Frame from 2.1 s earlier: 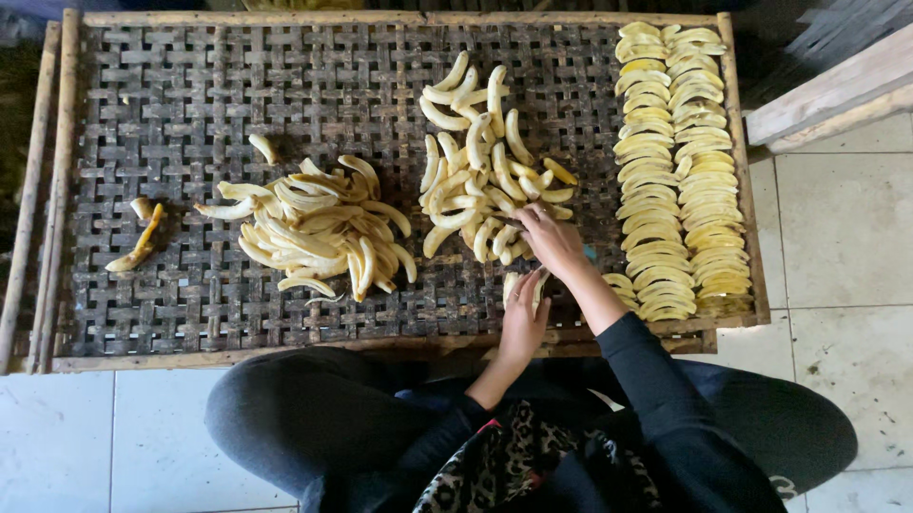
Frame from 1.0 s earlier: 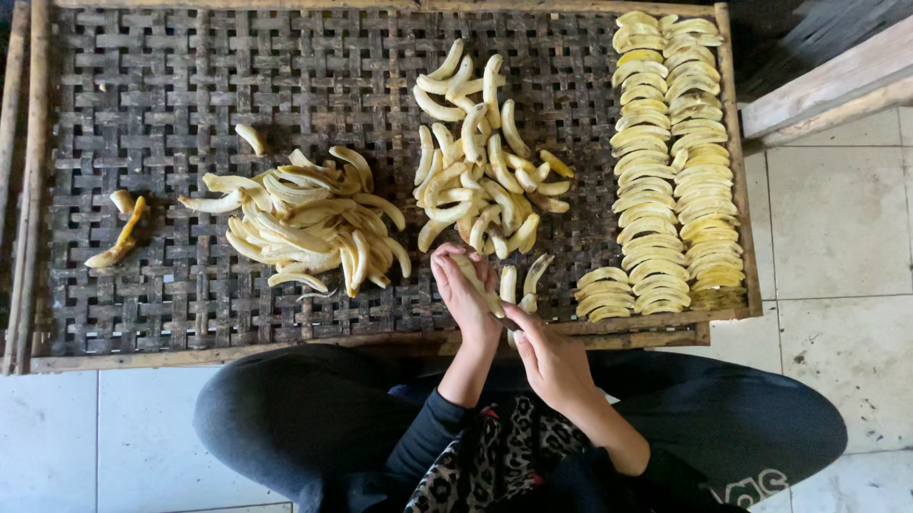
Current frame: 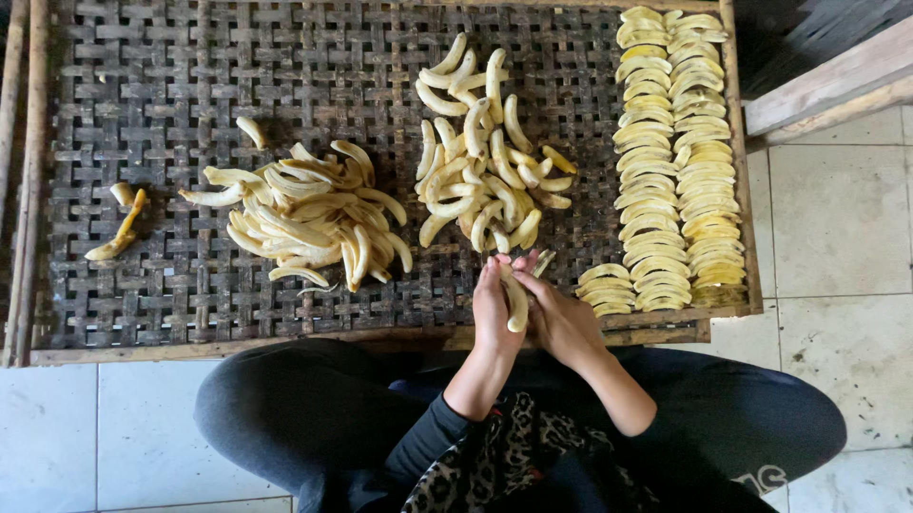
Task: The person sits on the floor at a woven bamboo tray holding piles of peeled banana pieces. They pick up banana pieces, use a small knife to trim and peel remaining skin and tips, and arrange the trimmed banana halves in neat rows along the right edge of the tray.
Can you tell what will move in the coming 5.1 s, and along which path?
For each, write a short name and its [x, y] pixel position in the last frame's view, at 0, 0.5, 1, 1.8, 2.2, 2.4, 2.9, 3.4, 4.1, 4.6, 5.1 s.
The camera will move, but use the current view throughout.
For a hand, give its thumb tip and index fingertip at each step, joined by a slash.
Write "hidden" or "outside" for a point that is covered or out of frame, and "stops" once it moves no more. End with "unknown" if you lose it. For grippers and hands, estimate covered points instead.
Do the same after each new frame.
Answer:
small knife with teal handle: hidden hidden hidden hidden hidden hidden [537, 274] hidden hidden hidden [581, 292]
yellowish peeled banana: [525, 227] [525, 227] [526, 248] [511, 239] [506, 249] [503, 246] [508, 261] [509, 261] [532, 275] [541, 285] [527, 293]
left hand: [490, 262]/[508, 263] [513, 261]/[532, 252] [545, 283]/[546, 272] [494, 220]/[494, 221] [492, 224]/[476, 227] [486, 224]/[472, 223] [479, 233]/[485, 223] [477, 221]/[493, 223] [505, 233]/[520, 239] [522, 243]/[536, 245] [511, 251]/[540, 242]
right hand: [528, 300]/[521, 273] [537, 284]/[538, 261] [521, 223]/[525, 210] [498, 220]/[511, 203] [494, 240]/[507, 226] [489, 244]/[502, 230] [521, 277]/[527, 259] [541, 313]/[536, 281] [546, 293]/[544, 266] [549, 283]/[546, 258] [538, 275]/[542, 252]

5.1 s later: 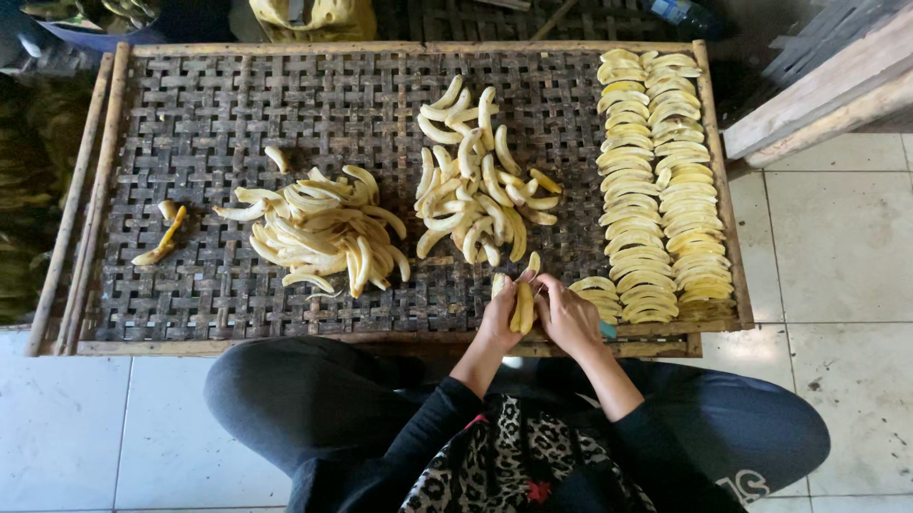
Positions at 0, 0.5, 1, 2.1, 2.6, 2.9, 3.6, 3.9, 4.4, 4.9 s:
small knife with teal handle: [578, 309] [522, 247] [530, 243] hidden hidden hidden [577, 305] [595, 286] [502, 259] [525, 303]
long peeled banana: hidden hidden [503, 222] [492, 269] [504, 279] [514, 288] [525, 310] [527, 305] hidden hidden
curved peeled banana: hidden hidden hidden hidden hidden hidden [475, 246] [475, 246] [468, 242] [480, 270]
left hand: [510, 269]/[538, 262] [539, 281]/[536, 260] [476, 246]/[471, 238] [458, 237]/[476, 232] [474, 242]/[489, 243] [485, 250]/[502, 250] [518, 269]/[541, 262] [531, 276]/[545, 262] [464, 268]/[455, 255] [448, 246]/[469, 229]
right hand: [536, 293]/[540, 271] [493, 222]/[514, 213] [494, 227]/[507, 233] [525, 325]/[521, 294] [531, 310]/[525, 279] [530, 302]/[525, 273] [539, 293]/[543, 273] [563, 259]/[573, 242] [453, 245]/[481, 246] [492, 282]/[497, 293]

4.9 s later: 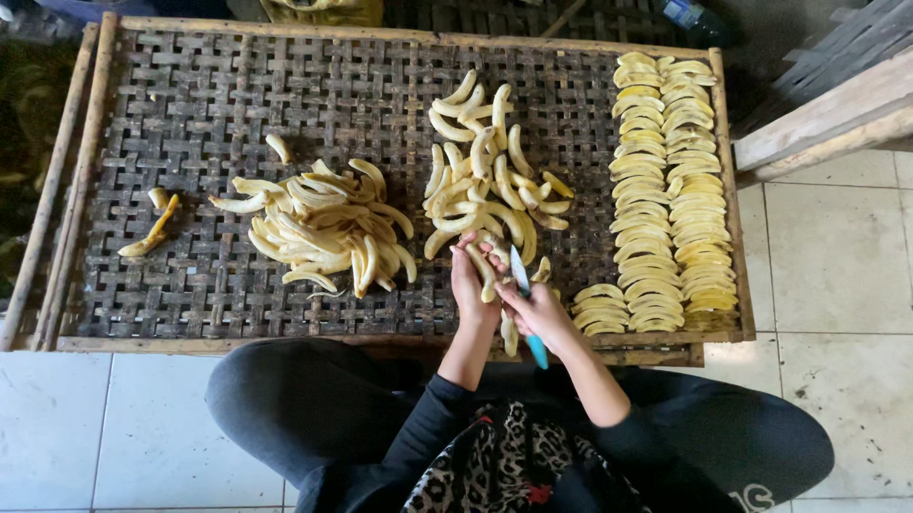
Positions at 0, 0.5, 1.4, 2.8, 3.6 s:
small knife with teal handle: [528, 306] [526, 324] hidden [546, 238] [565, 289]
curved peeled banana: [484, 271] [493, 280] [527, 302] hidden hidden
left hand: [452, 245]/[474, 229] [456, 249]/[472, 251] [506, 261]/[521, 269] [505, 275]/[510, 252] [495, 273]/[495, 270]
right hand: [496, 283]/[500, 295] [528, 334]/[521, 304] [541, 308]/[538, 280] [512, 243]/[549, 217] [545, 295]/[560, 282]

